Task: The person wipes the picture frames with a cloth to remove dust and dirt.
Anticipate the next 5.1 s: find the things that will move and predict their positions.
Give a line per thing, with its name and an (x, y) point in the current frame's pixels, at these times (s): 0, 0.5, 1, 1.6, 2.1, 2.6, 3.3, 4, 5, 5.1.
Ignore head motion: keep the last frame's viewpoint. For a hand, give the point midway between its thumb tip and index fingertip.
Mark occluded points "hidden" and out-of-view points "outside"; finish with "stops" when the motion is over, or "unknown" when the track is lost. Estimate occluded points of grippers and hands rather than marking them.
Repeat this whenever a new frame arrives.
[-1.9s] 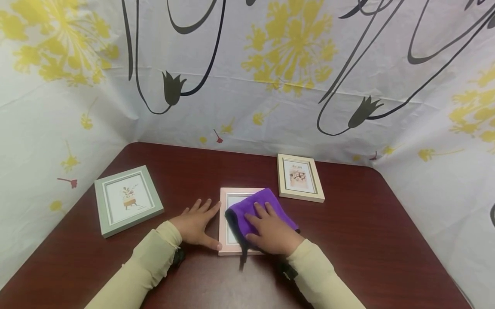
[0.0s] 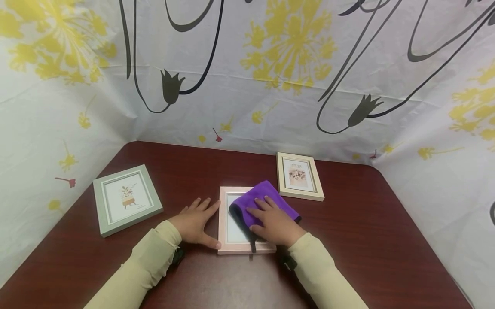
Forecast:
purple cleaning cloth: (264, 210) (256, 228) (255, 219) (253, 197) (254, 198) (255, 217) (250, 202) (254, 199) (265, 212) (277, 206)
right hand: (252, 219) (245, 240) (243, 229) (245, 205) (245, 203) (242, 227) (239, 213) (248, 205) (275, 218) (289, 210)

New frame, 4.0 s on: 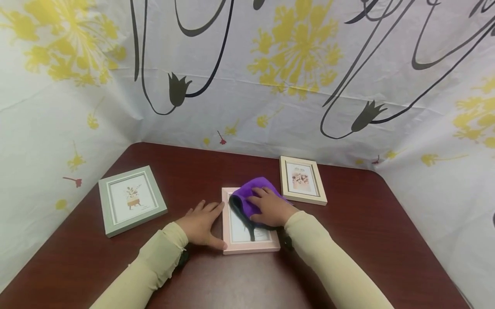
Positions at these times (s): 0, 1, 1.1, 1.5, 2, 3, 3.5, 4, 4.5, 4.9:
purple cleaning cloth: (258, 202) (269, 215) (281, 209) (347, 205) (360, 222) (360, 222) (359, 222) (360, 223) (363, 229) (363, 229)
pink picture frame: (248, 219) (248, 219) (248, 219) (248, 219) (251, 220) (263, 173) stops
pale green picture frame: (132, 199) (132, 199) (132, 199) (132, 199) (132, 199) (132, 199) (132, 199) (134, 199) (156, 205) (203, 233)
left hand: (230, 224) (231, 226) (231, 226) (232, 227) (232, 226) (244, 174) (193, 178) (113, 204) (137, 213) (185, 234)
right hand: (252, 208) (279, 221) (293, 213) (351, 211) (355, 223) (355, 222) (352, 216) (350, 218) (354, 226) (354, 227)

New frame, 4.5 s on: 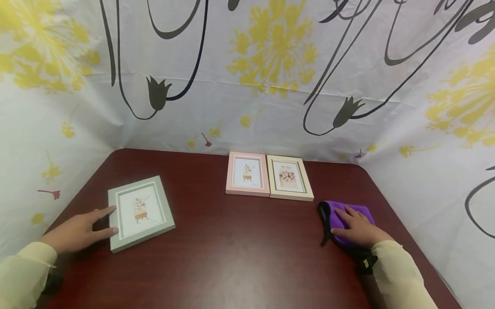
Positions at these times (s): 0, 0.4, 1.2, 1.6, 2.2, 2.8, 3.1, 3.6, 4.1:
purple cleaning cloth: (347, 222) (347, 223) (345, 221) (342, 221) (325, 204) (252, 240) (251, 240) (254, 225) (249, 231)
pale green picture frame: (140, 211) (189, 237) (235, 237) stops
left hand: (120, 221) (171, 239) (213, 236) (215, 237) unknown
right hand: (338, 220) (339, 221) (337, 219) (336, 220) (323, 200) (247, 245) (243, 245) (246, 229) (241, 243)

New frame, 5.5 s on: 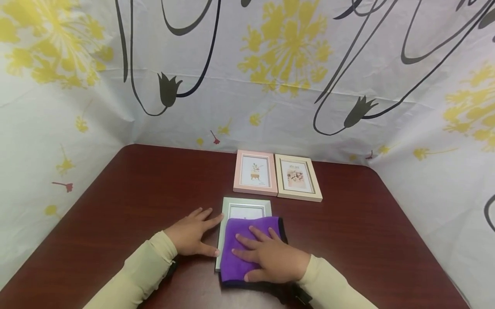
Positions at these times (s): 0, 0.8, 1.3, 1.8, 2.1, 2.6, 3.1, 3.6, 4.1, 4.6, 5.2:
purple cleaning cloth: (252, 251) (248, 218) (248, 235) (251, 253) (256, 255) (302, 209) (365, 217) (353, 218) (268, 216) (264, 227) (266, 221)
right hand: (241, 264) (236, 227) (239, 246) (245, 267) (256, 267) (312, 213) (354, 219) (352, 224) (282, 220) (265, 236) (266, 226)

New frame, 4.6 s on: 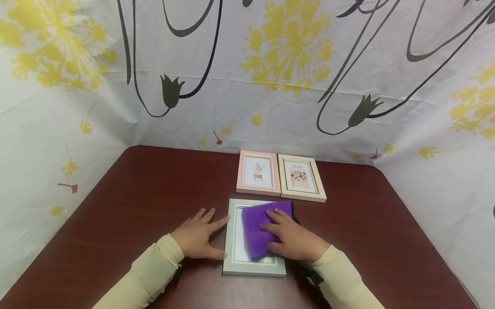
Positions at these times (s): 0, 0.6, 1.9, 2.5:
purple cleaning cloth: (267, 228) (269, 222) (366, 210) hidden
right hand: (269, 237) (269, 227) (369, 212) unknown

